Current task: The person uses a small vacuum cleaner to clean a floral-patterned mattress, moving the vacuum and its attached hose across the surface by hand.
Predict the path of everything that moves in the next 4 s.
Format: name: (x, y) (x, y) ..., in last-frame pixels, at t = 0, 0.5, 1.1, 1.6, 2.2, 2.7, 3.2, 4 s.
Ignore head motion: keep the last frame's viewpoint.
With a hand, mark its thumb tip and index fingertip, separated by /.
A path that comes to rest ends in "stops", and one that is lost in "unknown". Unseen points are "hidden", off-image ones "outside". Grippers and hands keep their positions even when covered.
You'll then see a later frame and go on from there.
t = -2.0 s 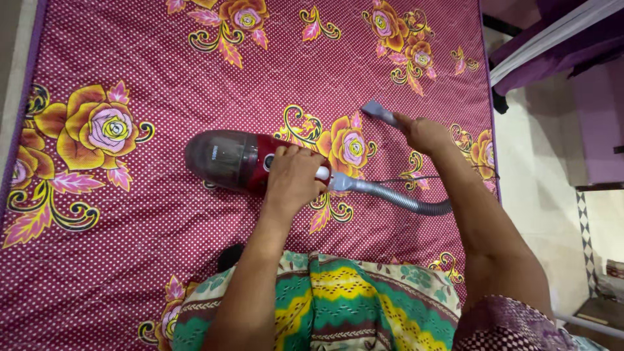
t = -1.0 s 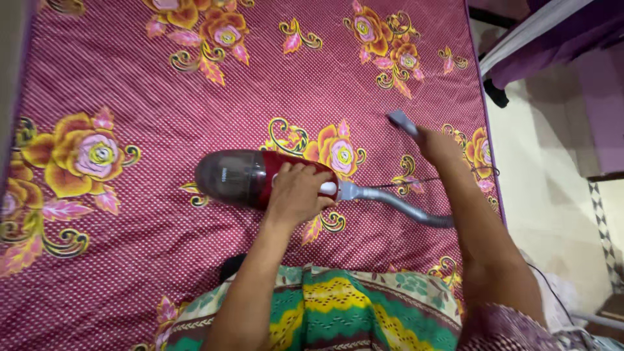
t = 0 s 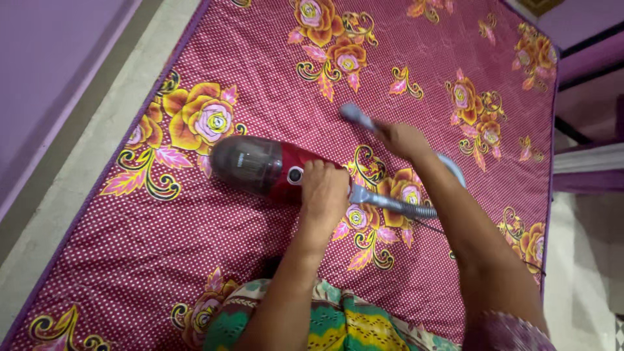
red handheld vacuum cleaner: (280, 171) (277, 168) (279, 198) (272, 194) (285, 184) (299, 182) (302, 182) (299, 176)
grey vacuum hose with nozzle: (360, 118) (351, 67) (327, 120) (331, 142) (381, 96) (416, 106) (452, 153) (435, 164)
left hand: (343, 187)/(341, 185) (343, 184)/(341, 181) (345, 205)/(344, 200) (347, 199)/(347, 197) (351, 197)/(352, 192) (364, 209)/(363, 191) (375, 212)/(359, 193) (359, 204)/(356, 194)
right hand: (374, 133)/(373, 122) (362, 77)/(364, 65) (345, 128)/(341, 115) (353, 153)/(348, 141) (397, 106)/(394, 97) (429, 117)/(427, 108) (461, 165)/(464, 158) (448, 180)/(445, 171)

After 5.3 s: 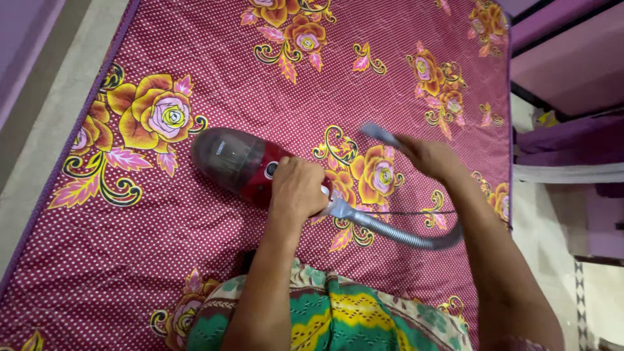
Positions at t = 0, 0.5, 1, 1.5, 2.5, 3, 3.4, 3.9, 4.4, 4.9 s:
red handheld vacuum cleaner: (259, 170) (254, 167) (260, 170) (261, 168) (280, 160) (280, 165) (280, 169) stops
grey vacuum hose with nozzle: (380, 136) (346, 142) (360, 127) (395, 180) (413, 172) (400, 128) (427, 175) (424, 138) (406, 141) (419, 206)
left hand: (323, 188)/(317, 185) (325, 187)/(317, 183) (326, 191)/(318, 187) (327, 191)/(317, 185) (338, 191)/(332, 177) (345, 192)/(336, 178) (346, 194)/(334, 185) (356, 201)/(341, 181) (343, 196)/(334, 186) (340, 202)/(335, 197)
right hand: (398, 149)/(396, 135) (367, 160)/(360, 145) (380, 144)/(376, 128) (414, 191)/(411, 178) (428, 184)/(428, 172) (415, 143)/(412, 132) (439, 178)/(437, 171) (433, 152)/(434, 145) (420, 156)/(418, 144) (435, 218)/(431, 207)

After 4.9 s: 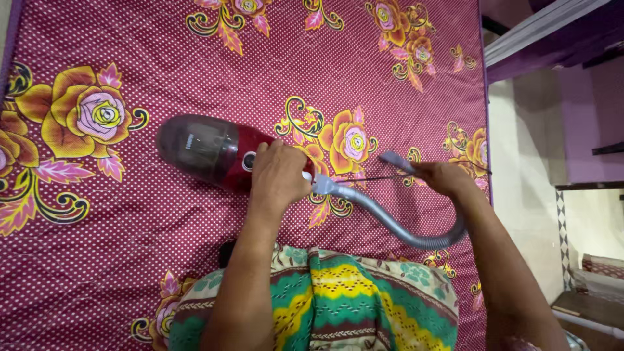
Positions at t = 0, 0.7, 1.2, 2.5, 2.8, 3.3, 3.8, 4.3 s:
red handheld vacuum cleaner: (236, 156) (224, 161) (244, 159) (287, 175) (292, 172) (295, 179) (305, 192) (284, 193)
grey vacuum hose with nozzle: (399, 162) (340, 130) (384, 101) (416, 167) (417, 171) (422, 194) (429, 148) (432, 173)
left hand: (307, 176)/(301, 171) (303, 176)/(291, 171) (316, 175)/(308, 164) (355, 205)/(348, 185) (354, 210)/(350, 189) (359, 216)/(354, 194) (363, 220)/(360, 191) (341, 215)/(340, 188)
right hand: (416, 172)/(411, 160) (362, 146)/(353, 132) (401, 115)/(399, 102) (432, 182)/(427, 170) (432, 183)/(429, 172) (441, 201)/(436, 191) (441, 162)/(437, 153) (447, 182)/(442, 173)

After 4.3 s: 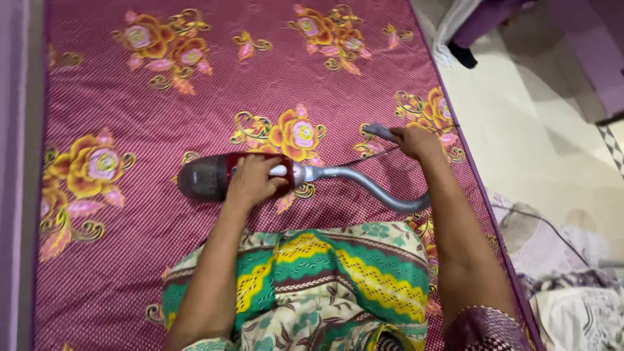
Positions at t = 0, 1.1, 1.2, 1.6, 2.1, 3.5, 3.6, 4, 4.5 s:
red handheld vacuum cleaner: (231, 176) (144, 161) (143, 156) (136, 160) (135, 154) (131, 153) (135, 153) stops
grey vacuum hose with nozzle: (380, 133) (322, 123) (307, 106) (266, 74) (280, 109) (254, 112) (269, 128) (258, 73) (304, 130)
left hand: (285, 184)/(281, 163) (207, 162)/(196, 147) (207, 161)/(196, 146) (202, 157)/(189, 146) (192, 155)/(185, 149) (193, 152)/(186, 146) (193, 151)/(187, 147) (195, 154)/(190, 144) (201, 154)/(193, 148)
right hand: (394, 136)/(391, 130) (341, 127)/(338, 120) (325, 114)/(323, 108) (282, 84)/(278, 71) (298, 113)/(293, 104) (274, 123)/(269, 112) (290, 132)/(283, 121) (274, 89)/(270, 71) (321, 135)/(316, 122)

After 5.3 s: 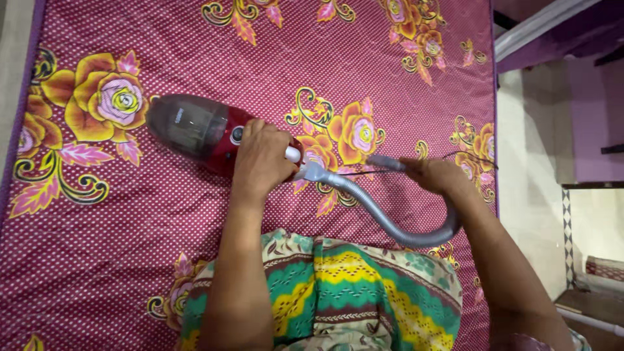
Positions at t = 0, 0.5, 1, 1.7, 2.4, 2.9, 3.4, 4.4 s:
red handheld vacuum cleaner: (224, 137) (244, 145) (219, 148) (193, 145) (172, 154) (164, 164) (180, 162) (222, 156)
grey vacuum hose with nozzle: (386, 163) (402, 146) (389, 105) (350, 89) (299, 113) (239, 24) (279, 93) (344, 84)
left hand: (296, 162)/(289, 149) (313, 177)/(306, 151) (299, 166)/(290, 148) (274, 147)/(268, 142) (253, 160)/(249, 158) (245, 146)/(243, 150) (257, 159)/(254, 156) (296, 172)/(291, 155)
right hand: (404, 171)/(398, 157) (417, 164)/(415, 147) (405, 120)/(403, 99) (370, 99)/(364, 86) (320, 120)/(313, 103) (254, 41)/(250, 18) (305, 107)/(300, 88) (359, 102)/(359, 82)

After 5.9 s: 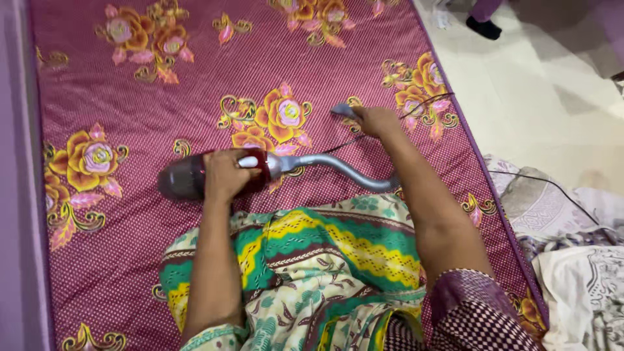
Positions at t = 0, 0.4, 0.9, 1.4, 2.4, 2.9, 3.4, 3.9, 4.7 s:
red handheld vacuum cleaner: (212, 175) (184, 170) (179, 164) (184, 161) (232, 165) (228, 157) (206, 156) (206, 156) (226, 191)
grey vacuum hose with nozzle: (345, 112) (339, 161) (335, 154) (347, 100) (401, 109) (393, 97) (367, 105) (350, 111) (325, 97)
left hand: (262, 174)/(253, 154) (230, 180)/(222, 163) (234, 171)/(225, 158) (241, 157)/(228, 144) (282, 165)/(271, 147) (282, 158)/(270, 136) (306, 175)/(309, 154) (310, 216)/(307, 204) (260, 219)/(259, 212)
right hand: (357, 120)/(354, 111) (349, 158)/(346, 153) (344, 159)/(342, 152) (363, 113)/(358, 104) (415, 117)/(416, 112) (413, 113)/(403, 103) (387, 117)/(374, 106) (367, 128)/(359, 111) (345, 112)/(335, 94)

